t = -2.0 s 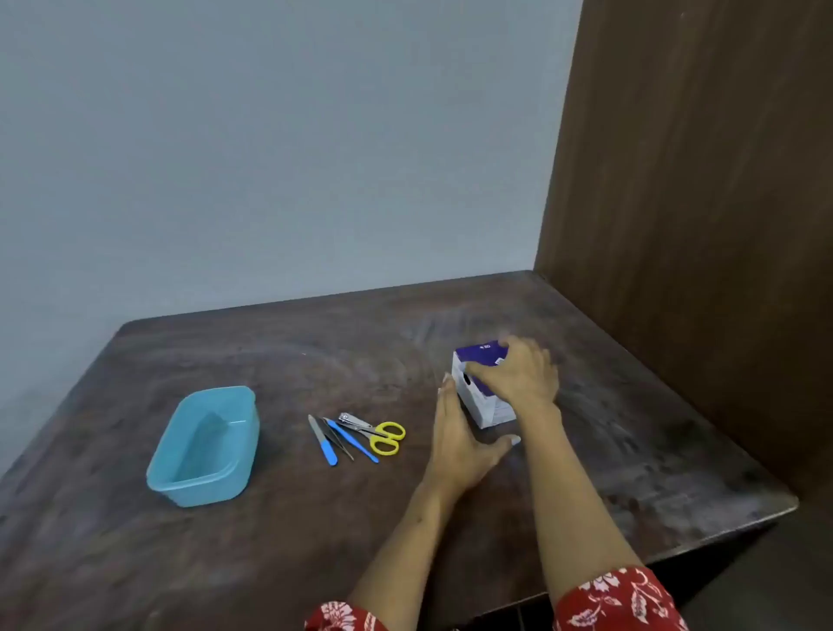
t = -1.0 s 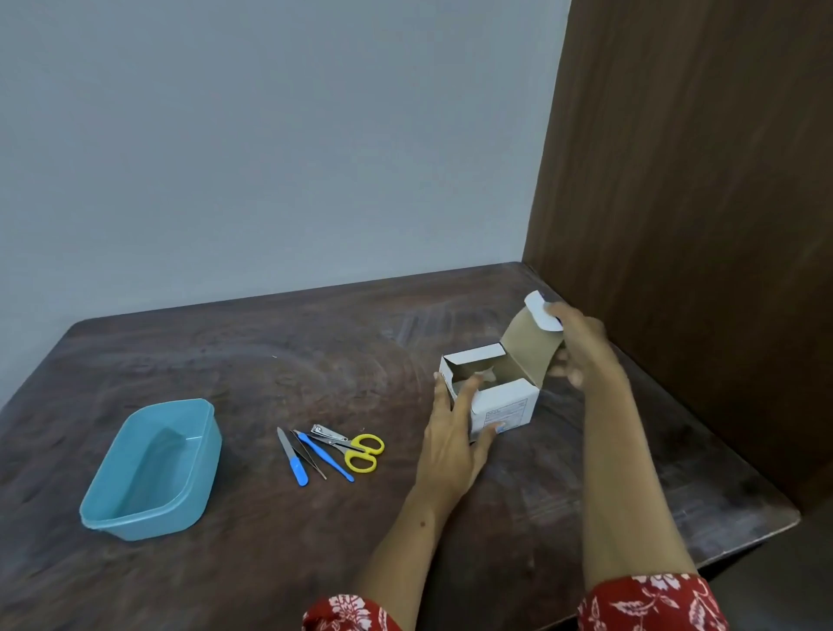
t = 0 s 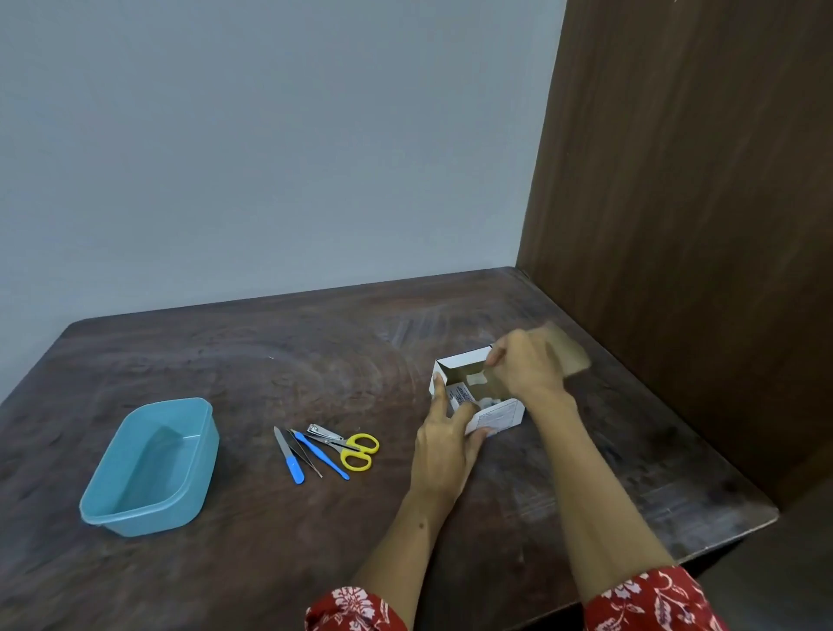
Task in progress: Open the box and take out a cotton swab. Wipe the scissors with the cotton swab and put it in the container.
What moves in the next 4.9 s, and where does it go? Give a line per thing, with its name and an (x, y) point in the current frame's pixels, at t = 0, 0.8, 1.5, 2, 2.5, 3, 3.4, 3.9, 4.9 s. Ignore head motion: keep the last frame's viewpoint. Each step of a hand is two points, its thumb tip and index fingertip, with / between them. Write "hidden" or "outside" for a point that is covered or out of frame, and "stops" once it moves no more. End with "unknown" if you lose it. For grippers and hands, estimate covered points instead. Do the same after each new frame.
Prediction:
small white cotton swab pad: hidden (478, 383) (537, 327) (512, 350) (487, 373) (448, 377) (416, 381) (363, 419) (320, 383)
yellow-handled scissors: (349, 449) (349, 449) (349, 449) (349, 449) (349, 449) (349, 449) (348, 449) (347, 449) (301, 385)
left hand: (486, 430)/(480, 412) (483, 428)/(473, 409) (487, 429)/(475, 410) (492, 426)/(475, 384) (495, 427)/(434, 367) (493, 434)/(443, 372) (403, 429)/(392, 390) (303, 462)/(317, 436) (305, 412)/(300, 381)
right hand: (499, 362)/(488, 362) (484, 369)/(476, 374) (527, 332)/(537, 311) (596, 335)/(571, 352) (477, 382)/(485, 374) (469, 390)/(469, 354) (419, 386)/(424, 377) (346, 449)/(367, 436) (314, 396)/(316, 398)

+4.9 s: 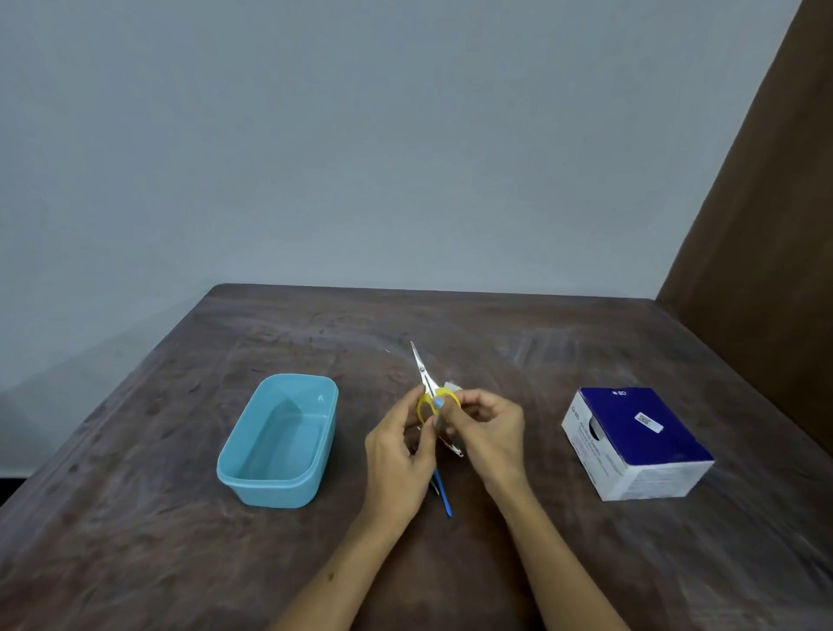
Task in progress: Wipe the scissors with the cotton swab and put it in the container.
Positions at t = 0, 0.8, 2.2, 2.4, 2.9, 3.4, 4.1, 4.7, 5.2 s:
yellow-handled scissors: (431, 386) (436, 380) (425, 383) (429, 389) (442, 398) (452, 406) stops
left hand: (434, 418)/(436, 383) (433, 414)/(436, 375) (424, 409)/(420, 378) (425, 410)/(425, 381) (437, 414)/(443, 391) (444, 421)/(448, 395) stops
right hand: (441, 402)/(444, 404) (444, 393)/(447, 391) (450, 402)/(455, 380) (453, 400)/(441, 388) (453, 402)/(449, 391) (460, 391)/(459, 378) (459, 387)/(459, 374) (463, 397)/(462, 383) (457, 393)/(457, 380)

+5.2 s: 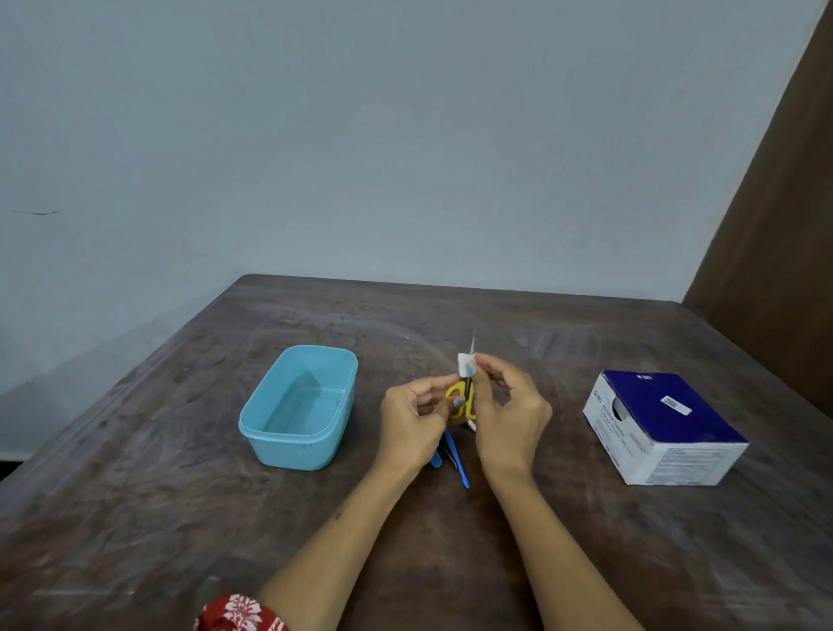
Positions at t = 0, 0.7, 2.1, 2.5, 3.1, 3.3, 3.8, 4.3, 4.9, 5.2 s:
small white cotton swab pad: (466, 363) (465, 363) (448, 377) (437, 385) (450, 368) (448, 373) (440, 389) (442, 390) (444, 377) (453, 371)
yellow-handled scissors: (467, 383) (467, 385) (447, 369) (447, 360) (448, 360) (451, 360) (448, 361) (446, 357) (448, 363) (457, 369)
left hand: (457, 399)/(461, 374) (455, 399)/(460, 374) (442, 385)/(443, 364) (435, 383)/(442, 356) (437, 379)/(442, 357) (439, 382)/(446, 360) (439, 385)/(446, 360) (437, 381)/(444, 357) (445, 377)/(448, 363) (450, 386)/(455, 369)
right hand: (476, 368)/(476, 354) (477, 368)/(476, 355) (461, 379)/(452, 371) (454, 393)/(443, 378) (461, 381)/(455, 367) (459, 381)/(455, 368) (445, 394)/(441, 385) (446, 391)/(442, 382) (450, 385)/(448, 373) (463, 379)/(457, 364)

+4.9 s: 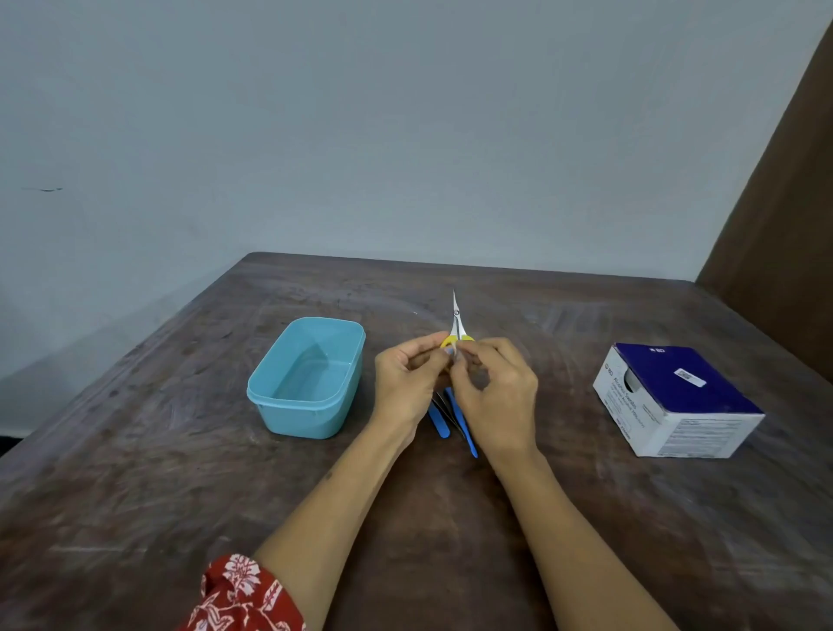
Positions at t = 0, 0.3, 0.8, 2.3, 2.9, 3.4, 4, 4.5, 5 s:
small white cotton swab pad: (453, 349) (462, 342) (463, 344) (439, 365) (449, 354) (479, 345) (462, 342) (468, 336) (478, 336)
yellow-handled scissors: (457, 334) (466, 341) (461, 347) (440, 330) (450, 334) (444, 329) (460, 341) (470, 335) (478, 342)
left hand: (454, 348)/(457, 334) (458, 357)/(464, 341) (454, 356)/(458, 341) (432, 345)/(433, 329) (442, 349)/(444, 333) (433, 347)/(436, 328) (457, 348)/(476, 343) (454, 348)/(469, 332) (471, 369)/(483, 349)
right hand: (459, 357)/(456, 345) (472, 350)/(466, 335) (475, 352)/(470, 336) (449, 371)/(442, 358) (456, 365)/(455, 350) (483, 349)/(479, 348) (469, 352)/(462, 338) (478, 345)/(474, 332) (488, 345)/(484, 331)

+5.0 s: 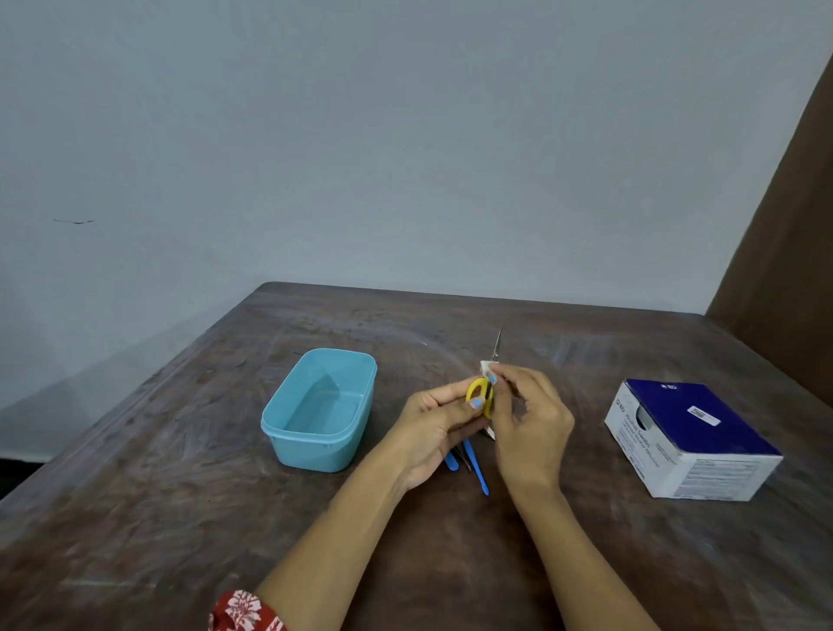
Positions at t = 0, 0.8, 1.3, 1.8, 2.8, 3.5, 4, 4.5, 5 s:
small white cotton swab pad: (488, 370) (489, 366) (493, 368) (487, 368) (475, 377) (471, 383) (467, 392) (469, 384) (474, 376)
yellow-handled scissors: (488, 376) (485, 386) (488, 394) (483, 392) (479, 377) (473, 372) (468, 371) (470, 369) (474, 372)
left hand: (481, 403)/(493, 383) (487, 412)/(493, 385) (487, 418)/(491, 394) (483, 413)/(486, 388) (473, 389)/(487, 377) (466, 385)/(477, 371) (458, 387)/(468, 369) (461, 386)/(470, 366) (468, 392)/(474, 372)
right hand: (499, 379)/(494, 365) (494, 375)/(495, 365) (498, 375)/(499, 365) (494, 378)/(492, 366) (486, 378)/(478, 375) (473, 390)/(473, 380) (472, 396)/(472, 388) (472, 393)/(473, 383) (487, 381)/(480, 376)

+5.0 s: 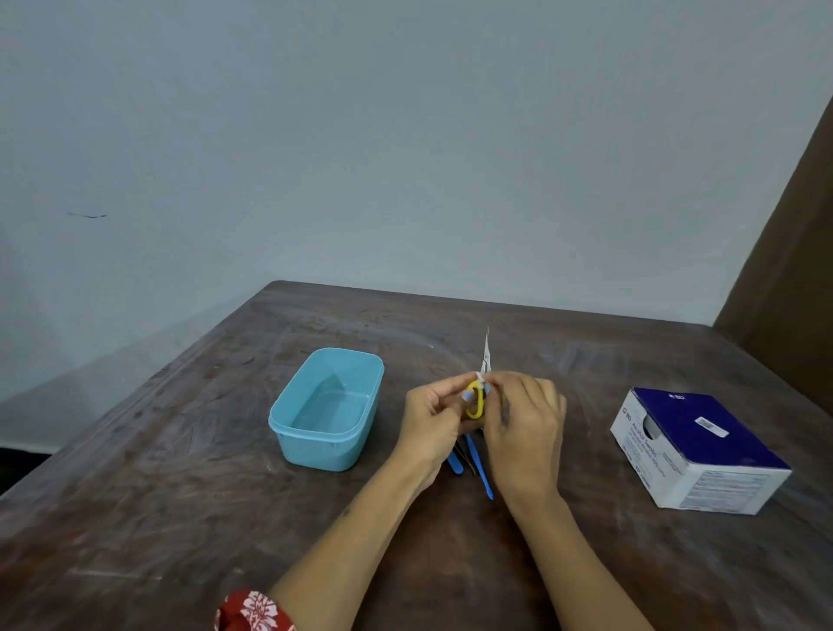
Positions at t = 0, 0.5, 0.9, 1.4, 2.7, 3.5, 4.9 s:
small white cotton swab pad: (482, 380) (490, 385) (490, 387) (493, 387) (468, 396) (467, 394) (476, 393)
right hand: (495, 386)/(487, 380) (501, 393)/(493, 385) (498, 395)/(492, 383) (502, 392)/(493, 381) (469, 404)/(470, 395) (481, 404)/(472, 397) (479, 398)/(480, 390)

